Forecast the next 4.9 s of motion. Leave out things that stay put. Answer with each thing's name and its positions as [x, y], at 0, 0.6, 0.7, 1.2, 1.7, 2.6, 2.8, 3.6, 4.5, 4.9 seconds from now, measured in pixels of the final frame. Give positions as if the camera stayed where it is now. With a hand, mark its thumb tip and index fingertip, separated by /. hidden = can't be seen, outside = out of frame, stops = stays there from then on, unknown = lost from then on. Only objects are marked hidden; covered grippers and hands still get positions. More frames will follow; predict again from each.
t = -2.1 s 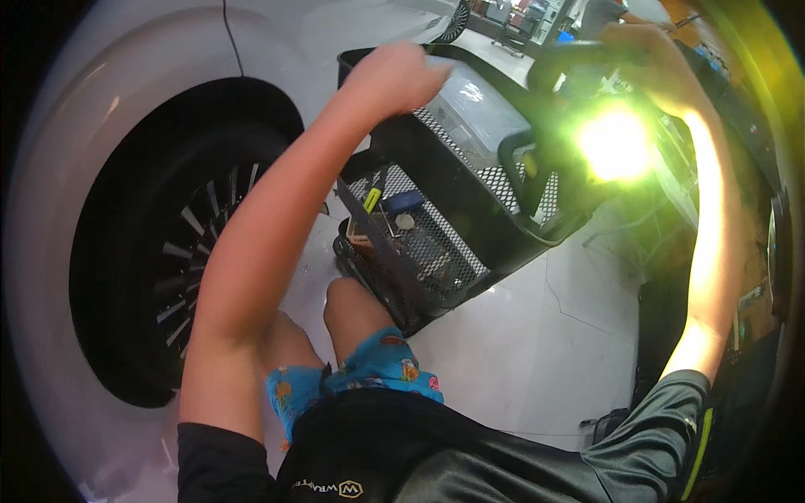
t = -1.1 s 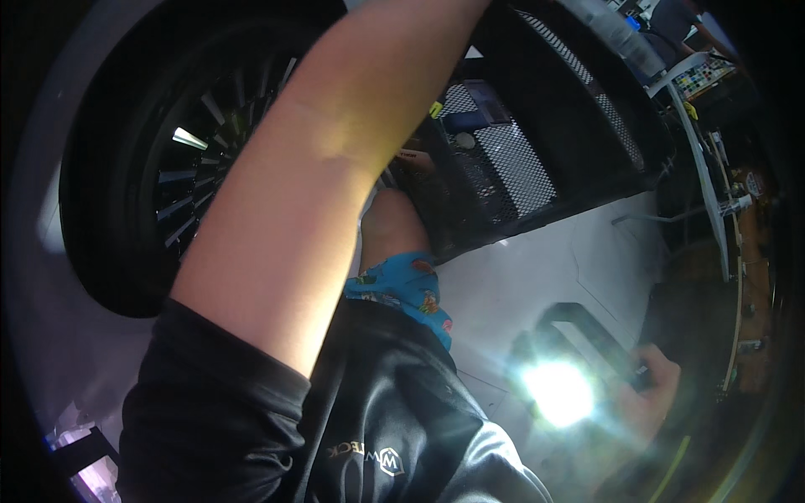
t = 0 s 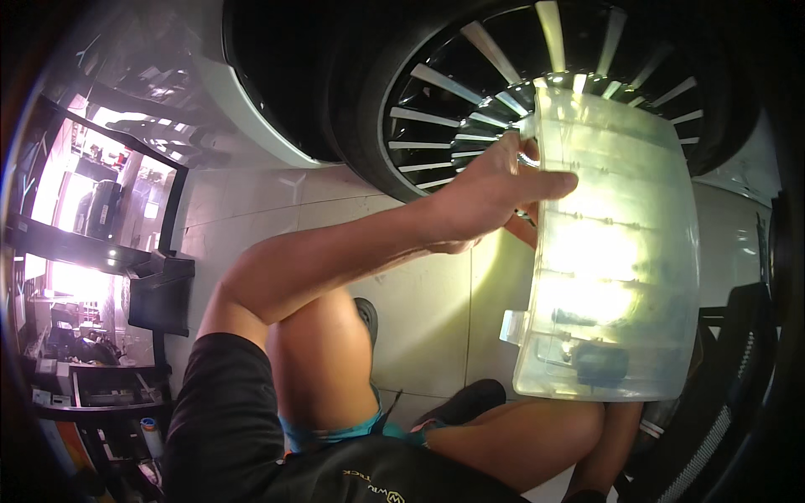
portable LED work light: [589, 270] [491, 290] [500, 281] [517, 297] [527, 303] stops
clear plastic compartment box: [610, 245] [496, 262] [496, 266] [426, 279] [438, 285] [445, 287] [445, 285] [440, 283] [446, 285] [449, 287]
left hand: [566, 179]/[533, 158] [459, 209]/[461, 181] [461, 212]/[472, 186] [405, 248]/[413, 229] [421, 266]/[414, 247] [413, 302]/[397, 295] [412, 309]/[393, 304] [460, 300]/[461, 293] [422, 254]/[414, 255] [431, 259]/[423, 261]
right hand: [589, 318]/[590, 315] [519, 344]/[520, 344] [517, 345]/[517, 345] [531, 322]/[530, 321] [519, 354]/[519, 350] [454, 327]/[462, 329] [455, 326]/[463, 327] [458, 332]/[473, 311] [502, 361]/[502, 364] [508, 360]/[508, 361]

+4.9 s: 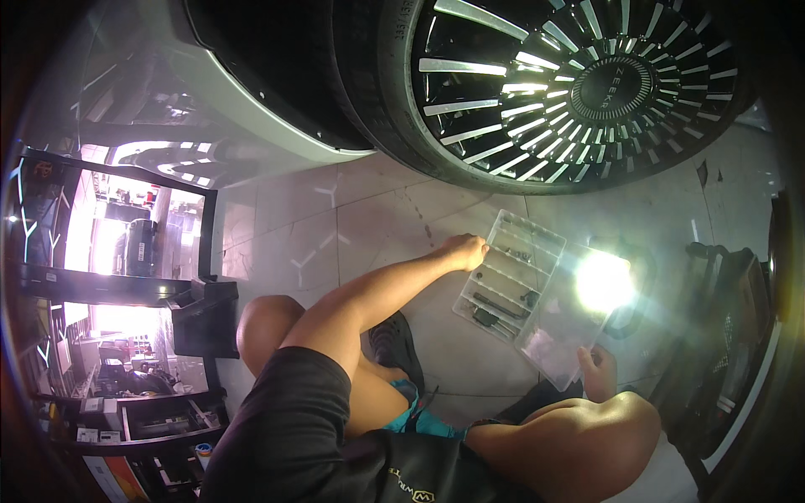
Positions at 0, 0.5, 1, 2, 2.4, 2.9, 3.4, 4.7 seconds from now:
clear plastic compartment box: [511, 277] [504, 277] [505, 275] [472, 293] [467, 282] stops
left hand: [486, 247]/[477, 251] [487, 246]/[478, 250] [475, 254]/[475, 251] [486, 257]/[487, 254] [453, 237]/[447, 235] [473, 320]/[476, 314] [486, 312]/[487, 307] [314, 169]/[321, 165]
right hand: [581, 351]/[581, 352] [521, 324]/[528, 329] [525, 335]/[526, 335] [557, 330]/[556, 329] [545, 338]/[544, 334] [524, 337]/[524, 331] [530, 340]/[529, 337] [413, 205]/[396, 201]

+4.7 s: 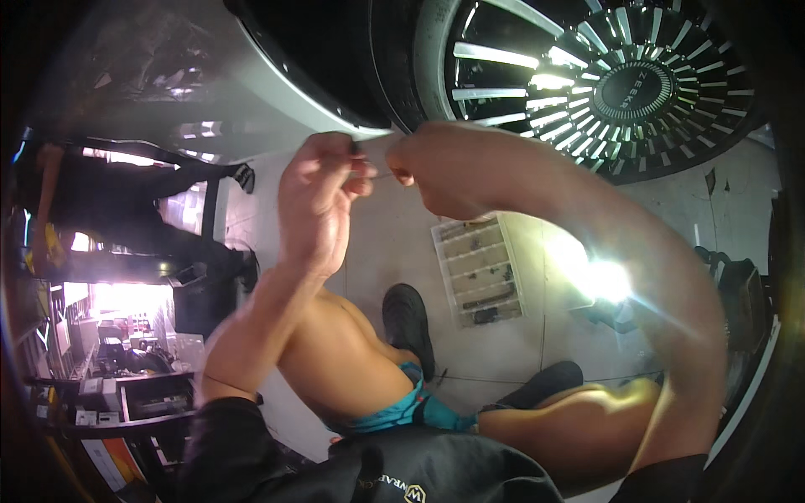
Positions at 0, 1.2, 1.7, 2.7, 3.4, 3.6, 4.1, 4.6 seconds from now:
left hand: [344, 143]/[351, 140] [219, 101]/[218, 109] [217, 99]/[213, 110] [231, 96]/[221, 115] [270, 113]/[277, 121] [279, 121]/[285, 120] [215, 138]/[220, 136] [206, 148]/[213, 147]
right hand: [438, 186]/[420, 181] [258, 160]/[277, 78] [231, 91]/[226, 33] [279, 188]/[301, 113] [332, 128]/[324, 109] [335, 136]/[317, 120] [221, 40]/[217, 3] [213, 38]/outside

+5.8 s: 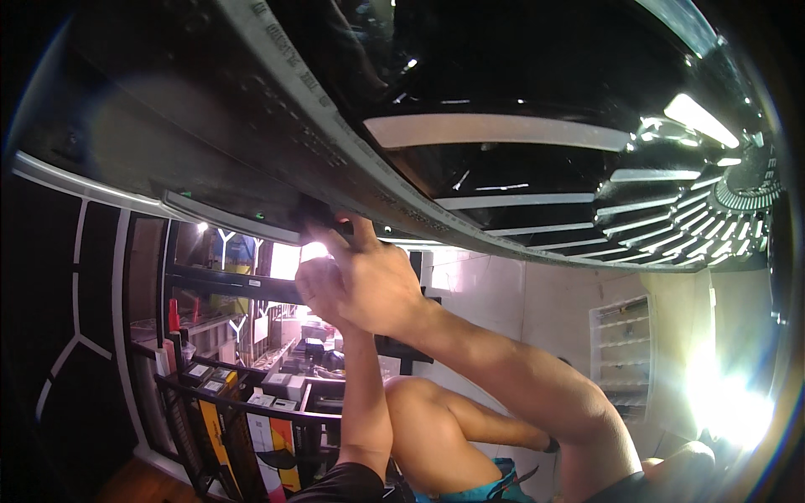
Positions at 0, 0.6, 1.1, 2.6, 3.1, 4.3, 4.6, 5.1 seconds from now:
L-shaped metal hex key: hidden hidden hidden hidden hidden [340, 303] [342, 300] [365, 284]
small black screw: hidden hidden hidden hidden [332, 255] [324, 290] [330, 284] [333, 268]
left hand: [322, 263]/[330, 259] [209, 257]/[221, 242] [213, 251]/[226, 240] [221, 242]/[230, 236] [314, 268]/[319, 244] [307, 297]/[324, 278] [314, 292]/[328, 277] [322, 277]/[330, 261]
right hand: [334, 277]/[326, 220] [342, 284]/[335, 223] [347, 263]/[344, 237] [338, 257]/[323, 201] [395, 258]/[383, 237] [363, 298]/[355, 288] [361, 296]/[357, 283] [377, 283]/[369, 271]

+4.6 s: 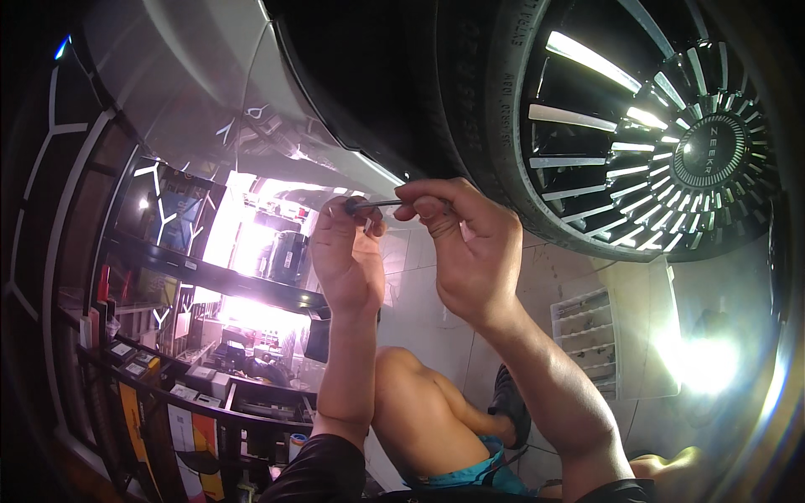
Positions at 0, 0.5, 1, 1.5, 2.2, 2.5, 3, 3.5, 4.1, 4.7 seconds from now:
L-shaped metal hex key: [387, 202] [415, 191] [434, 179] [411, 176] [418, 164] [417, 147] [384, 134] [366, 132] [357, 127] [348, 125]
small black screw: [351, 205] [357, 190] [384, 179] [360, 180] [361, 163] [364, 135] [341, 113] [324, 112] [321, 111] [314, 113]
left hand: [332, 210]/[349, 200] [342, 197]/[356, 182] [374, 181]/[381, 168] [346, 188]/[355, 172] [344, 181]/[357, 152] [335, 175]/[338, 160] [355, 175]/[348, 169] [358, 192]/[354, 177] [348, 192]/[337, 183] [343, 203]/[337, 201]
right hand: [419, 192]/[404, 190] [436, 184]/[416, 183] [440, 175]/[429, 167] [421, 171]/[406, 173] [428, 160]/[412, 159] [424, 143]/[410, 139] [384, 139]/[372, 126] [375, 135]/[359, 126] [380, 129]/[354, 127] [371, 125]/[345, 124]

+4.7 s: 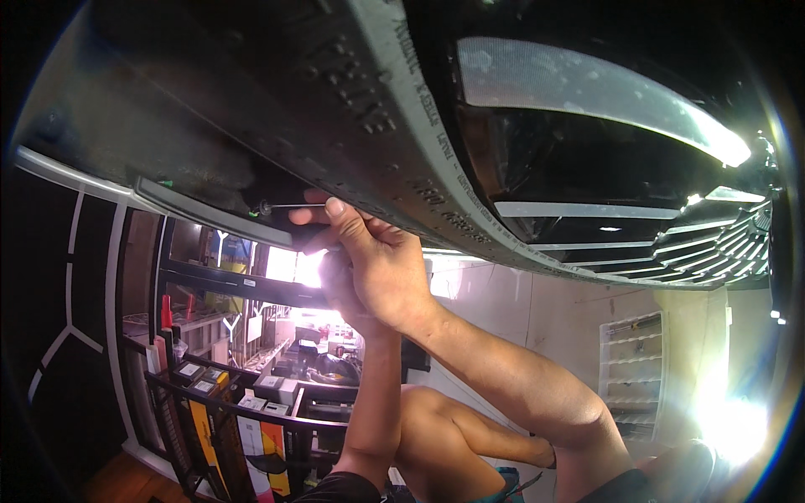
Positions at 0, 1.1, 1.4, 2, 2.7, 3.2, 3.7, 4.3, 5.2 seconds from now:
L-shaped metal hex key: [308, 206] [307, 215] [308, 209] [305, 160] [305, 161] [324, 175] [404, 283] [363, 285] [321, 287]
left hand: [354, 252]/[349, 249] [363, 251]/[353, 247] [364, 248]/[353, 244] [345, 248]/[350, 232] [346, 238]/[353, 228] [332, 255]/[348, 230] [345, 270]/[398, 230] [411, 337]/[501, 311] [289, 280]/[313, 257]
right hand: [332, 203]/[309, 201] [311, 222]/[295, 205] [298, 219]/[291, 203] [286, 163]/[280, 177] [274, 170]/[301, 184] [313, 208]/[325, 198] [456, 309]/[450, 297] [532, 256]/[529, 251] [393, 197]/[391, 181]

